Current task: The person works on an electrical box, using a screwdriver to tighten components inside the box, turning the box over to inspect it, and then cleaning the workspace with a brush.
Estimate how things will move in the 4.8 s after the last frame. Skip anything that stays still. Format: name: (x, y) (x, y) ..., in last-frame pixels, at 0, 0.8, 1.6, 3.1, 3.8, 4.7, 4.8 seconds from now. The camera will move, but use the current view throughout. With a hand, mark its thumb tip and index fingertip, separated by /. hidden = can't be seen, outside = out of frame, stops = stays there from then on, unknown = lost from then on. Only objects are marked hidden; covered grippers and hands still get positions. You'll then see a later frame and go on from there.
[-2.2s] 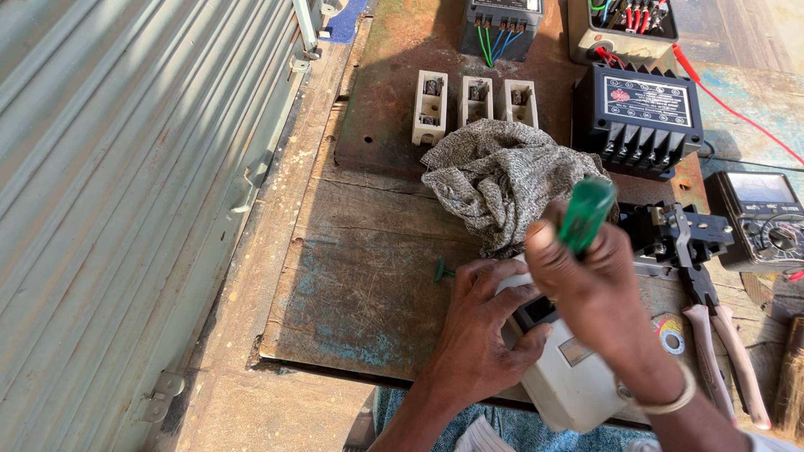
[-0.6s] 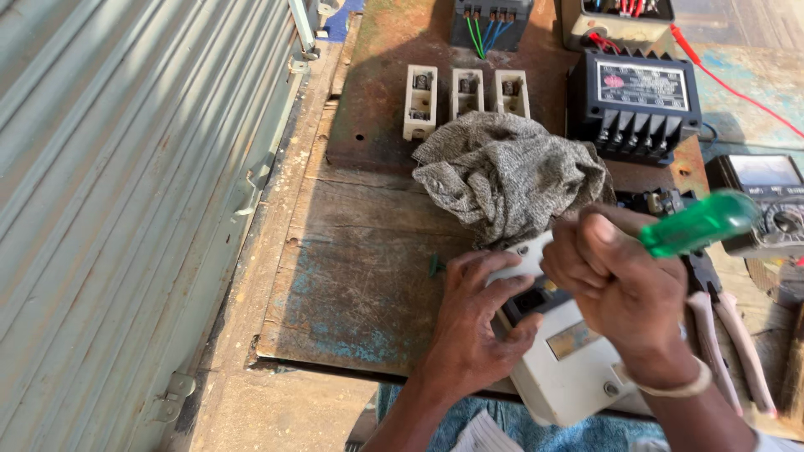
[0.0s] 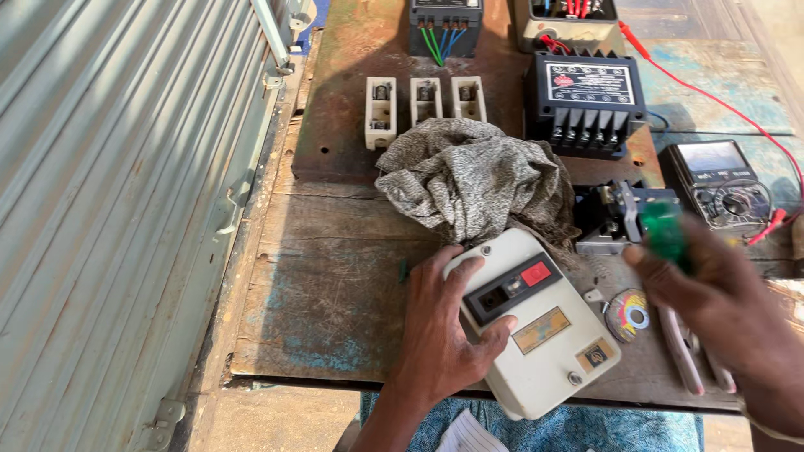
green-handled screwdriver: (666, 245) (643, 297) stops
cream electrical box cover with red button: (534, 320) (566, 319) (621, 382) outside outside outside outside
left hand: (505, 324)/(473, 258) (548, 316)/(489, 249) (482, 305)/(520, 268) outside/(534, 429) outside/(498, 406) outside/(504, 449) outside
right hand: (639, 253)/(649, 264) (631, 357)/(666, 313) outside/(689, 418) outside outside outside outside

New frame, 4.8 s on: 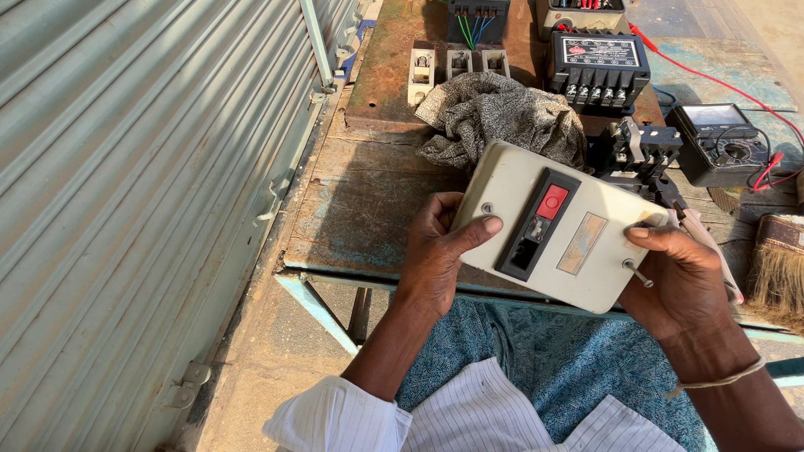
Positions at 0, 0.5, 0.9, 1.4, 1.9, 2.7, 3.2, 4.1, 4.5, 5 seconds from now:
cream electrical box cover with red button: (559, 230) (557, 230) (649, 224) (581, 241) (544, 228) (543, 231) (538, 226) stops
small green push button: hidden hidden hidden hidden (443, 188) (466, 187) (483, 186) (587, 225) (592, 244) (597, 246)
small metal coil spring: hidden hidden hidden hidden hidden hidden hidden (620, 235) (614, 251) (608, 251)
left hand: (493, 225)/(475, 201) (485, 224)/(469, 204) (435, 185)/(443, 182) (438, 204)/(439, 187) (455, 188)/(456, 181) (496, 177)/(498, 182) (488, 192)/(485, 193) (585, 233)/(588, 223) (581, 253)/(584, 235) (584, 266)/(591, 231)
right hand: (635, 234)/(624, 210) (637, 233)/(619, 192) (753, 203)/(714, 193) (684, 219)/(648, 213) (613, 212)/(593, 205) (593, 262)/(619, 215) (667, 178)/(668, 175) (623, 252)/(626, 227) (609, 271)/(616, 240) (597, 270)/(606, 243)

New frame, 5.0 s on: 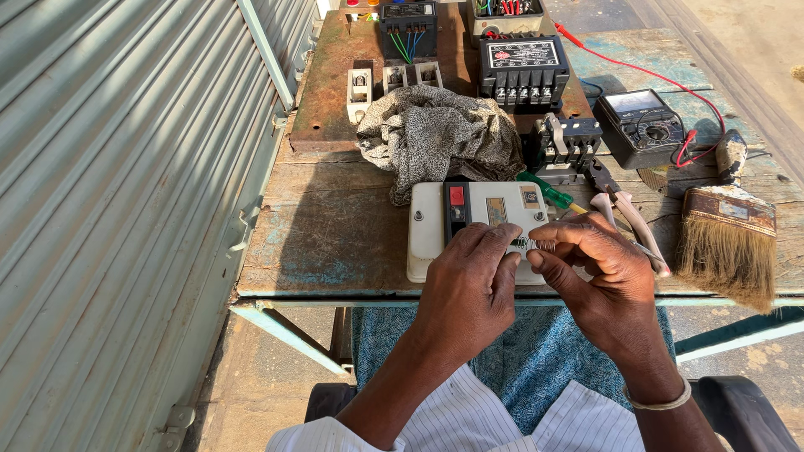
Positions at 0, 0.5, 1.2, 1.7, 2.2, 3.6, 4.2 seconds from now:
small green push button: (519, 242) (500, 246) (523, 251) (522, 258) (520, 259) (483, 248) (467, 209)
small metal coil spring: (536, 245) (518, 255) (539, 245) (529, 246) (525, 246) hidden (458, 215)
left hand: (516, 261)/(518, 228) (497, 250)/(493, 217) (516, 265)/(523, 224) (512, 265)/(516, 240) (509, 263)/(512, 246) (494, 262)/(485, 244) (449, 225)/(450, 215)
right hand: (529, 263)/(534, 237) (514, 270)/(521, 247) (540, 260)/(535, 235) (542, 251)/(543, 232) (537, 256)/(531, 236) (499, 246)/(485, 235) (472, 192)/(462, 209)

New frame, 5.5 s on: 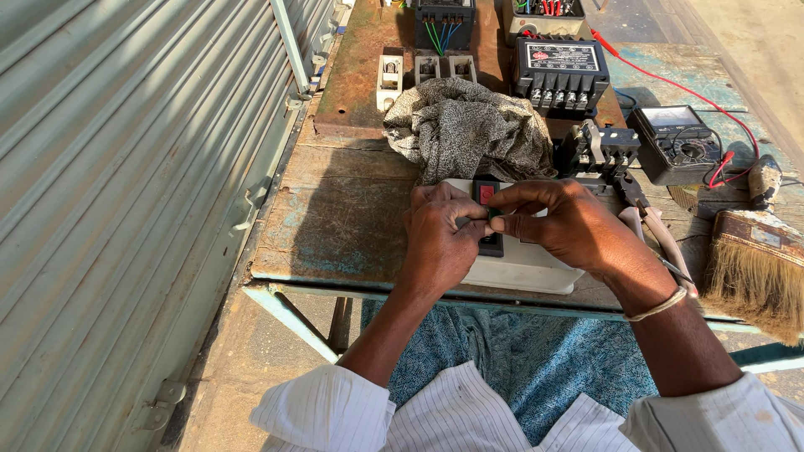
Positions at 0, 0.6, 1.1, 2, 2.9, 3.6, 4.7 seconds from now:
left hand: (492, 229)/(487, 225) (479, 232)/(479, 226) (474, 228)/(483, 222) (475, 237)/(484, 229) (466, 247)/(480, 204) (468, 247)/(479, 199) (468, 254)/(480, 205)
right hand: (496, 229)/(488, 206) (492, 238)/(486, 211) (483, 245)/(481, 218) (495, 237)/(489, 219) (528, 246)/(495, 224) (529, 246)/(495, 224) (534, 251)/(501, 225)

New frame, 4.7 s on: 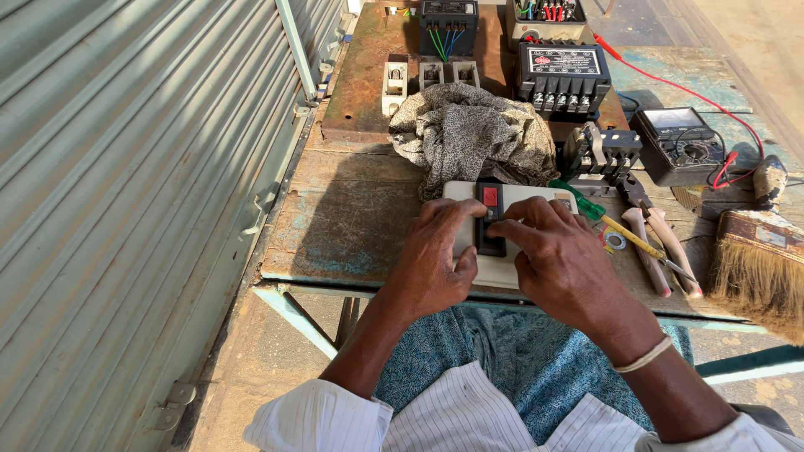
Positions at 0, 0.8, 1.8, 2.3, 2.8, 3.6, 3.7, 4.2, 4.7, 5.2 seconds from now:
cream electrical box cover with red button: (507, 234) (512, 234) (514, 202) (513, 193) (510, 206) (471, 205) (477, 207) (488, 206) (491, 202) (491, 196)
small green push button: (491, 235) (487, 236) (464, 218) hidden hidden hidden hidden hidden hidden hidden
small white plastic tab: hidden hidden hidden hidden hidden hidden (579, 220) (607, 207) (512, 226) (468, 228)
left hand: (468, 257)/(479, 208) (486, 280)/(490, 224) (502, 263)/(456, 194) (496, 254)/(463, 193) (470, 252)/(466, 222) (428, 226)/(441, 224) (431, 230)/(447, 226) (441, 234)/(451, 229) (440, 230)/(454, 222) (438, 227)/(452, 222)
right hand: (533, 253)/(500, 227) (542, 293)/(586, 248) (555, 233)/(593, 205) (558, 190)/(595, 155) (571, 231)/(564, 222) (598, 238)/(596, 220) (588, 234)/(588, 211) (591, 207)/(593, 193) (517, 226)/(500, 219) (473, 227)/(467, 222)

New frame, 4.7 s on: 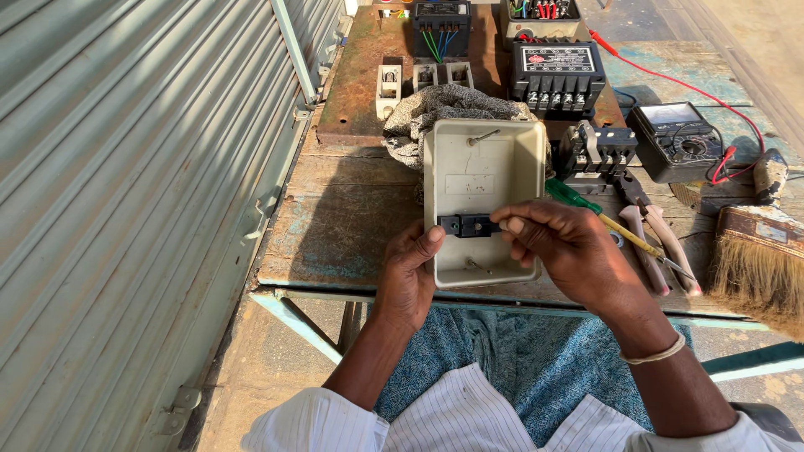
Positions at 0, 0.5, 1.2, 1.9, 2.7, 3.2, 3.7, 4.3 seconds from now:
small white plastic tab: (507, 225) (463, 227) (456, 223) (454, 225) (457, 224) (456, 223) (456, 220) (457, 217)
right hand: (511, 224)/(495, 218) (468, 227)/(463, 222) (461, 220)/(451, 216) (460, 236)/(452, 218) (460, 235)/(453, 213) (458, 238)/(449, 215) (491, 221)/(485, 183) (598, 238)/(595, 229)

